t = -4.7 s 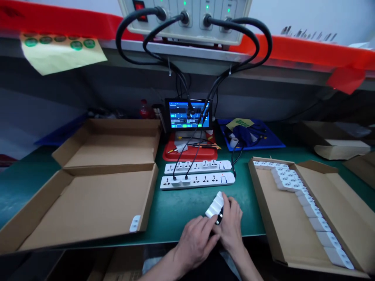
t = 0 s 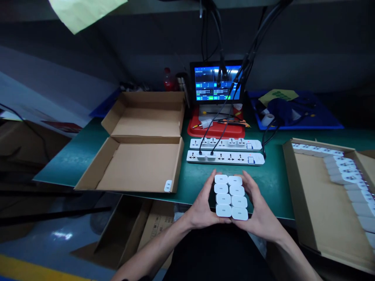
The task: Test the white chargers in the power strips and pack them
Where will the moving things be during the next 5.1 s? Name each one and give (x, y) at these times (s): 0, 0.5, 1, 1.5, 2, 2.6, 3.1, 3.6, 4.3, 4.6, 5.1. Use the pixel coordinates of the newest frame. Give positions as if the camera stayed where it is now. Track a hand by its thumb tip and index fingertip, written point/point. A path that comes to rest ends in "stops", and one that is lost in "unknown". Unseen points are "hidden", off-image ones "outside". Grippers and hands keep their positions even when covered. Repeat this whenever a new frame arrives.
stack of white chargers: (222, 195) (216, 190) (215, 182) stops
stack of white chargers: (238, 197) (236, 190) (237, 185) stops
pair of white chargers: hidden hidden hidden (241, 157) (240, 158) (227, 157) (232, 158) (238, 158) stops
black test cable: (203, 137) (203, 137) (203, 137) (203, 137) (203, 137) (203, 137) (204, 137) (231, 135) (236, 134) stops
black test cable: (219, 139) (219, 139) (219, 139) (219, 139) (219, 139) (219, 139) (225, 137) (254, 135) (251, 136) stops
left hand: (230, 226)/(213, 170) (219, 202)/(221, 170) (223, 204)/(227, 200) (226, 159)/(232, 155) (230, 158)/(233, 155) (221, 157)/(219, 156) (200, 153)/(202, 155) (231, 154)/(233, 157) (234, 153)/(234, 156) (234, 155)/(235, 157) (210, 157)/(212, 149)
right hand: (231, 215)/(243, 173) (242, 200)/(230, 174) (244, 208)/(232, 201) (249, 158)/(242, 153) (247, 160)/(241, 155) (228, 154)/(226, 151) (216, 149)/(216, 150) (246, 154)/(246, 156) (247, 154)/(246, 157) (247, 155)/(246, 157) (227, 158)/(224, 157)

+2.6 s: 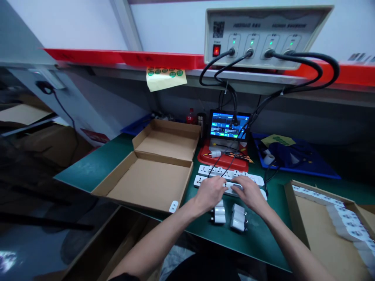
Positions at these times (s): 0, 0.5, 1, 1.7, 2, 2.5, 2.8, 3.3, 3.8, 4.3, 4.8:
pair of white chargers: (213, 184) (213, 184) hidden hidden hidden hidden (211, 183) (214, 182) (176, 190) (169, 198) (163, 204)
pair of white chargers: (231, 187) (236, 189) (241, 190) stops
black test cable: (213, 165) (211, 166) (235, 168) (240, 168) stops
black test cable: (227, 167) (229, 169) (255, 171) stops
left hand: (225, 187)/(224, 185) (207, 180)/(208, 181) (234, 185)/(236, 188) (237, 185)/(237, 188) (237, 186)/(237, 189) (215, 185)/(218, 178) (207, 184)/(212, 180) (213, 177)/(217, 173) (181, 194)/(180, 183) (189, 197)/(186, 193) (216, 228)/(219, 225)
right hand: (232, 185)/(230, 182) (221, 178)/(221, 179) (248, 187)/(248, 190) (249, 188)/(248, 191) (249, 188)/(247, 191) (230, 188)/(228, 187) (219, 186)/(216, 184) (220, 181)/(219, 177) (232, 208)/(230, 198) (236, 207)/(233, 204) (224, 186)/(218, 180)

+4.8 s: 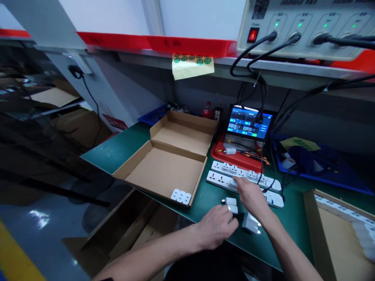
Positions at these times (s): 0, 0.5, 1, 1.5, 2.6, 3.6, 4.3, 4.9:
pair of white chargers: (259, 193) (259, 193) (259, 193) (259, 193) (254, 189) (247, 192) (195, 192) (168, 192)
black test cable: (261, 172) (261, 172) (261, 172) (251, 164) (232, 164) stops
black test cable: (274, 179) (274, 179) (274, 179) (270, 177) (244, 167) stops
left hand: (229, 227)/(232, 224) (220, 178)/(221, 177) (238, 186)/(237, 179) (249, 181)/(248, 183) (228, 173)/(225, 171) (251, 198)/(247, 179) (187, 180)/(185, 181) (231, 219)/(234, 220)
right hand: (239, 186)/(233, 178) (237, 186)/(233, 178) (267, 192)/(268, 195) (259, 187)/(258, 188) (250, 185)/(249, 180) (256, 195)/(250, 186) (252, 209)/(250, 207) (266, 196)/(260, 190)

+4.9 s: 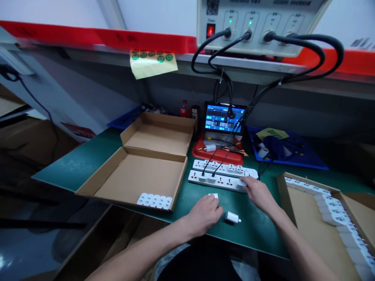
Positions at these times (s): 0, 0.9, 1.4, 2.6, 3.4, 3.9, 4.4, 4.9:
pair of white chargers: (207, 180) (207, 180) (207, 180) hidden (212, 178) (169, 177) (150, 187) (132, 196)
black test cable: (209, 161) (209, 161) (209, 160) (238, 164) stops
black test cable: (222, 162) (222, 162) (227, 161) (251, 166) (248, 169) stops
left hand: (214, 213)/(217, 214) (227, 183)/(227, 181) (203, 175)/(205, 176) (231, 181)/(230, 177) (205, 173)/(210, 167) (176, 181)/(173, 171) (148, 178)/(145, 186) (215, 206)/(217, 204)
right hand: (245, 186)/(240, 180) (236, 183)/(234, 178) (219, 170)/(219, 172) (247, 180)/(249, 184) (217, 180)/(215, 174) (221, 208)/(219, 199) (224, 197)/(221, 190) (216, 179)/(213, 176)

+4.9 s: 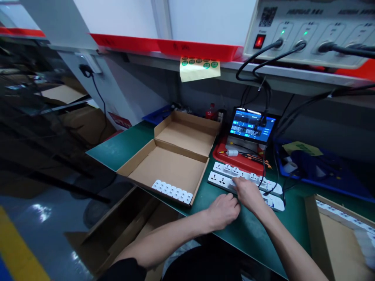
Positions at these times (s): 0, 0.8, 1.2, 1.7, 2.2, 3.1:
black test cable: (263, 173) (263, 173) (264, 174) (235, 163) (230, 163) (230, 167)
black test cable: (276, 182) (277, 180) (278, 179) (259, 177) (245, 170) (245, 172)
left hand: (233, 213)/(235, 211) (220, 182)/(221, 183) (257, 192)/(254, 189) (231, 176)/(230, 180) (224, 175)/(225, 178) (223, 177)/(223, 180)
right hand: (237, 186)/(233, 183) (269, 196)/(268, 197) (268, 194)/(268, 199) (250, 187)/(249, 191) (236, 181)/(236, 184) (264, 195)/(261, 189)

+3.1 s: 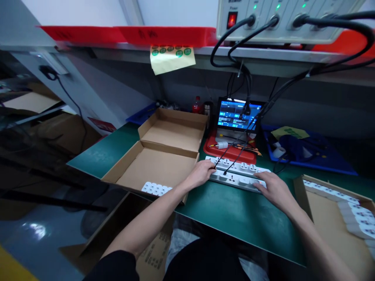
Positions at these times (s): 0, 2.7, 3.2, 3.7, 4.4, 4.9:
left hand: (214, 170)/(214, 173) (246, 228)/(246, 218) unknown
right hand: (254, 182)/(252, 176) outside outside outside (366, 272)/outside (361, 275)/outside

